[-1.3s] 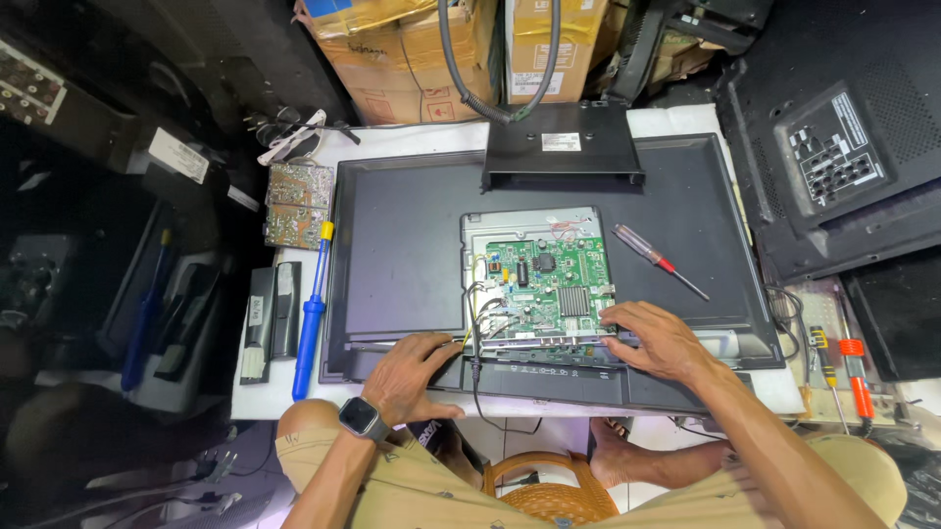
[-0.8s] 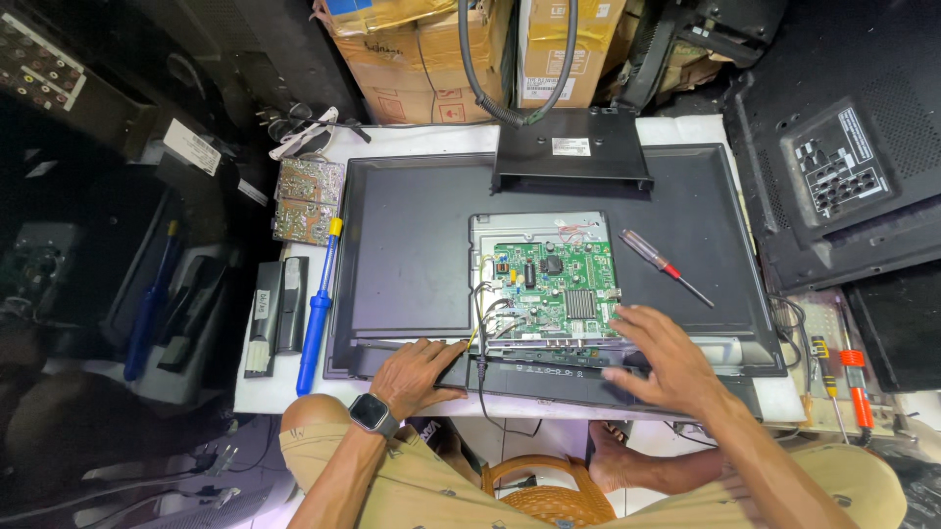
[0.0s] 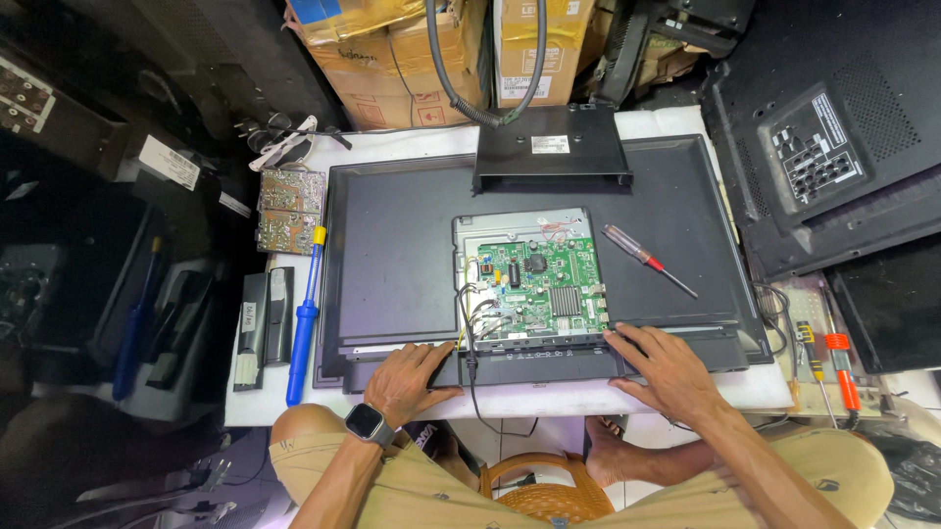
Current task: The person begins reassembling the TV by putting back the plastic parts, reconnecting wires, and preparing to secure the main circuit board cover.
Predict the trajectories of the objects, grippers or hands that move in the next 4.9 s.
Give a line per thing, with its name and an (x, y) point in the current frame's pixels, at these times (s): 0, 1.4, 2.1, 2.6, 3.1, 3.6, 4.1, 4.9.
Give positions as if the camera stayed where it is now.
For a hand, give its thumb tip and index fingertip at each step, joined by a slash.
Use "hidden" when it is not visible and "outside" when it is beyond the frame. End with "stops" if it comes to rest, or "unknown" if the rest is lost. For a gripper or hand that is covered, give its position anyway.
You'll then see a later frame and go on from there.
left hand: (460, 390)/(451, 347) (463, 393)/(452, 338) (494, 351)/(495, 333) (495, 356)/(491, 346) (497, 356)/(492, 347) (497, 357)/(493, 348) (496, 357)/(504, 337) (512, 366)/(499, 352)
right hand: (613, 380)/(607, 336) (617, 381)/(608, 327) (597, 346)/(593, 329) (598, 355)/(594, 344) (602, 359)/(596, 350) (600, 359)/(595, 350) (591, 370)/(588, 351) (587, 369)/(583, 353)

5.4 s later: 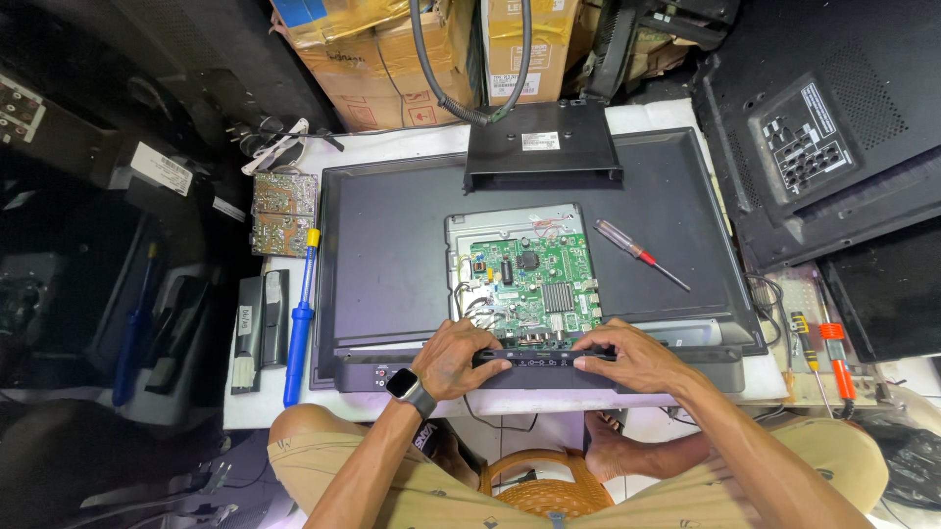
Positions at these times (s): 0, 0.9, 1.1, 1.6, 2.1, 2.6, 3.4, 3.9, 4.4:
left hand: (507, 364)/(493, 357) (508, 362)/(499, 356) (507, 363)/(498, 356) (508, 364)/(500, 355) (508, 362)/(507, 351) (493, 372)/(496, 344) (487, 359)/(486, 350) (488, 360)/(489, 351) (486, 402)/(478, 337)

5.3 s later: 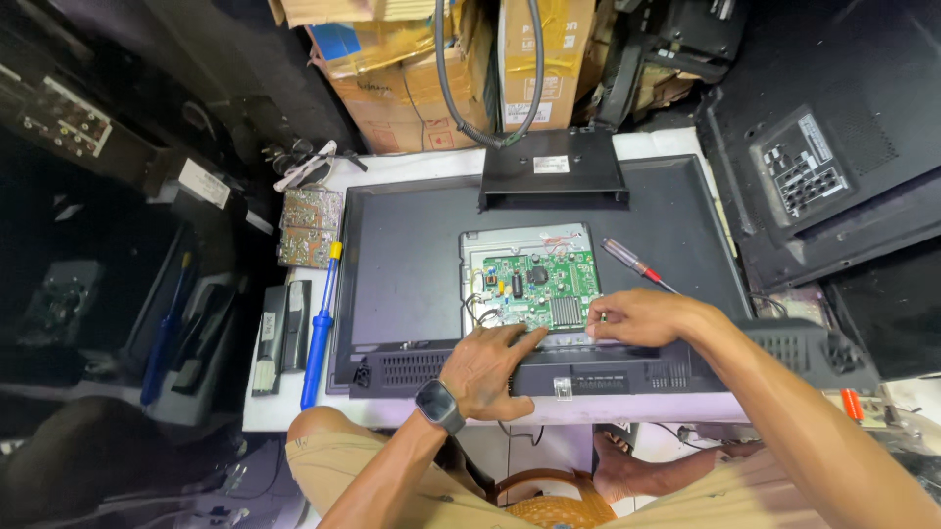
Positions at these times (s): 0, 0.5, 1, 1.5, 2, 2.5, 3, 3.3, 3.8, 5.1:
long black plastic TV speaker cover: (576, 364) (548, 256) (475, 221) (426, 251) (406, 266) (401, 280) (399, 284) (404, 281) stops
left hand: (525, 402)/(543, 328) (493, 299)/(524, 283) (441, 280)/(464, 266) (421, 295)/(435, 279) (410, 286)/(430, 280) (405, 288)/(430, 291) (404, 291)/(427, 288) (411, 287)/(426, 291) (406, 282)/(423, 289) (406, 291)/(432, 287)
right hand: (589, 335)/(599, 336) (548, 189)/(557, 155) (473, 305)/(485, 271) (441, 294)/(453, 274) (432, 308)/(437, 290) (428, 303)/(433, 299) (426, 302)/(431, 299) (430, 305)/(440, 299) (435, 318)/(459, 293) (441, 320)/(456, 309)

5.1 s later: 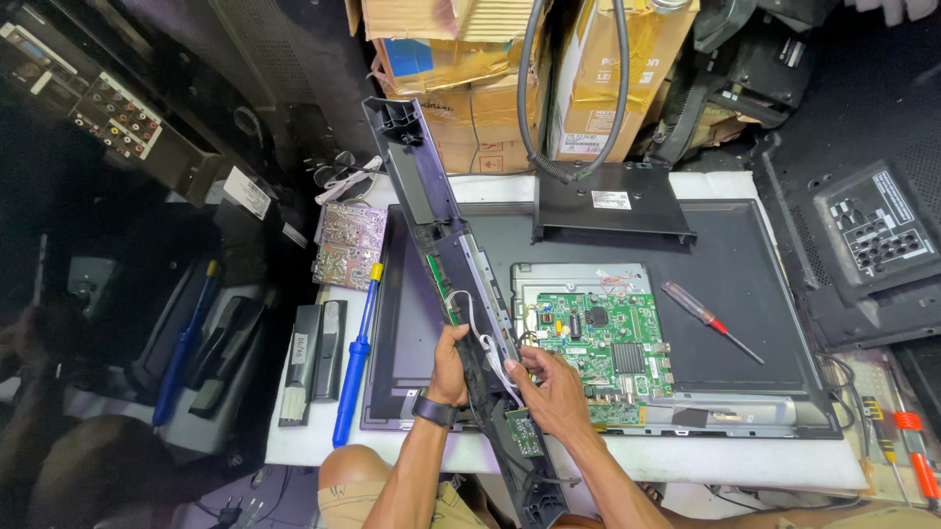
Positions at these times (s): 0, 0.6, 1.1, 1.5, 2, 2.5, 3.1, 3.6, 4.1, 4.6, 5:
long black plastic TV speaker cover: (468, 310) (485, 307) (485, 308) (521, 292) (633, 315) (645, 421) (624, 431) (623, 432) (616, 429) stops
left hand: (465, 325)/(493, 322) (485, 329)/(487, 327) (492, 321)/(495, 320) (546, 345)/(538, 298) (647, 354)/(622, 324) (615, 447)/(639, 390) (582, 449)/(613, 397) (580, 466)/(578, 413) (504, 447)/(488, 402) (491, 446)/(490, 402) (495, 446)/(491, 402)
right hand: (509, 363)/(517, 349) (514, 341)/(521, 315) (506, 318)/(514, 307) (547, 319)/(540, 296) (636, 414)/(607, 405) (673, 507)/(662, 486) (659, 476)/(678, 421) (675, 457)/(687, 409) (679, 458)/(686, 408) (677, 452)/(678, 403) (681, 452)/(679, 402)

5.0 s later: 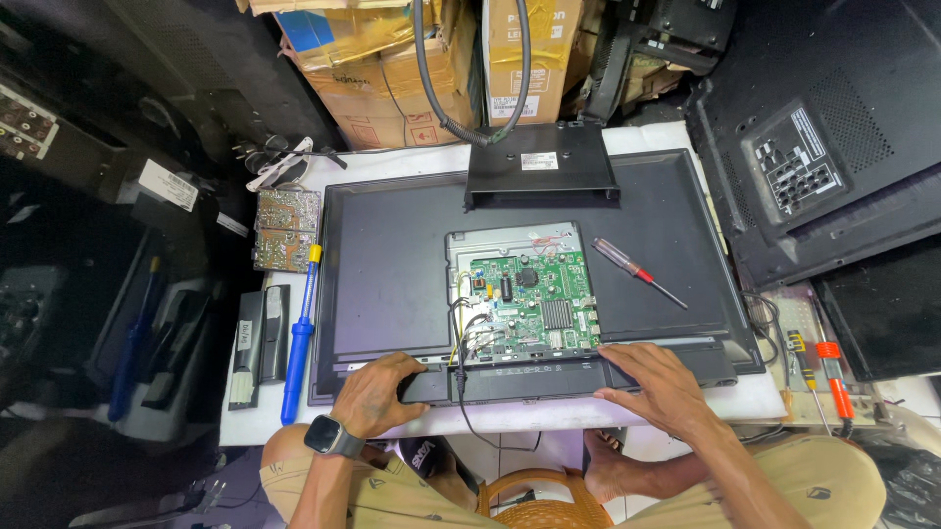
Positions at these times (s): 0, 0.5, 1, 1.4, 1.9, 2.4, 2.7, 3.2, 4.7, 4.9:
left hand: (424, 407)/(421, 366) (426, 404)/(423, 366) (431, 406)/(428, 369) (406, 409)/(402, 367) (408, 409)/(404, 368) (407, 407)/(402, 368) (405, 403)/(400, 366) (405, 402)/(392, 361) (418, 403)/(402, 362) (416, 403)/(399, 362)
right hand: (599, 396)/(600, 350) (600, 394)/(600, 348) (606, 395)/(604, 346) (609, 400)/(606, 344) (497, 425)/(480, 359) (468, 405)/(454, 353) (473, 410)/(444, 346) (490, 421)/(463, 352) (642, 392)/(639, 346) (641, 392)/(638, 346)

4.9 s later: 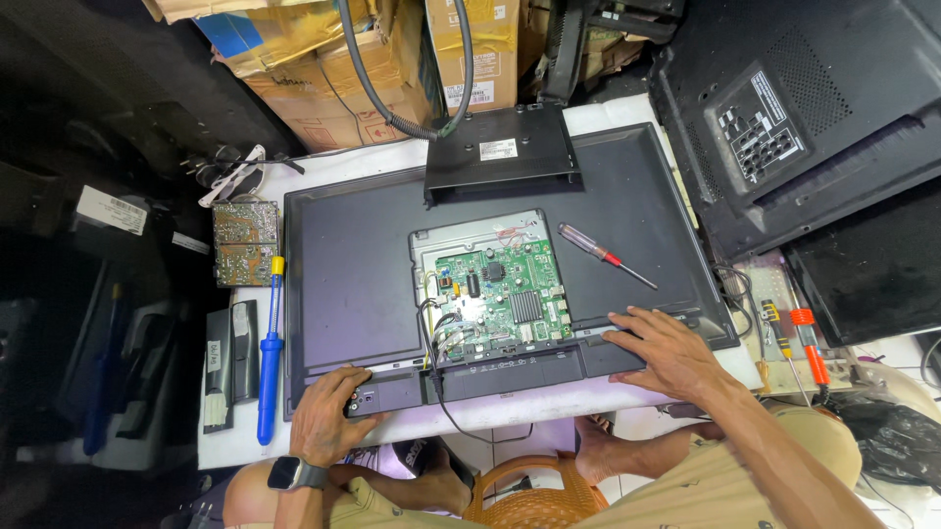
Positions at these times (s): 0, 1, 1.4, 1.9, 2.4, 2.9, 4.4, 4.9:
long black plastic TV speaker cover: (512, 373) (506, 373) (505, 371) (506, 367) (506, 368) (492, 373) (496, 380) (481, 379)
left hand: (387, 415)/(367, 375) (389, 414)/(366, 376) (386, 413)/(367, 376) (387, 413)/(379, 367) (390, 406)/(381, 363) (420, 406)/(403, 359) (335, 419)/(310, 421) (323, 421)/(302, 421)
right hand: (613, 383)/(607, 337) (614, 378)/(606, 334) (606, 380)/(602, 327) (604, 382)/(594, 325) (590, 373)/(580, 325) (472, 406)/(461, 340) (356, 432)/(326, 376) (348, 410)/(322, 378)

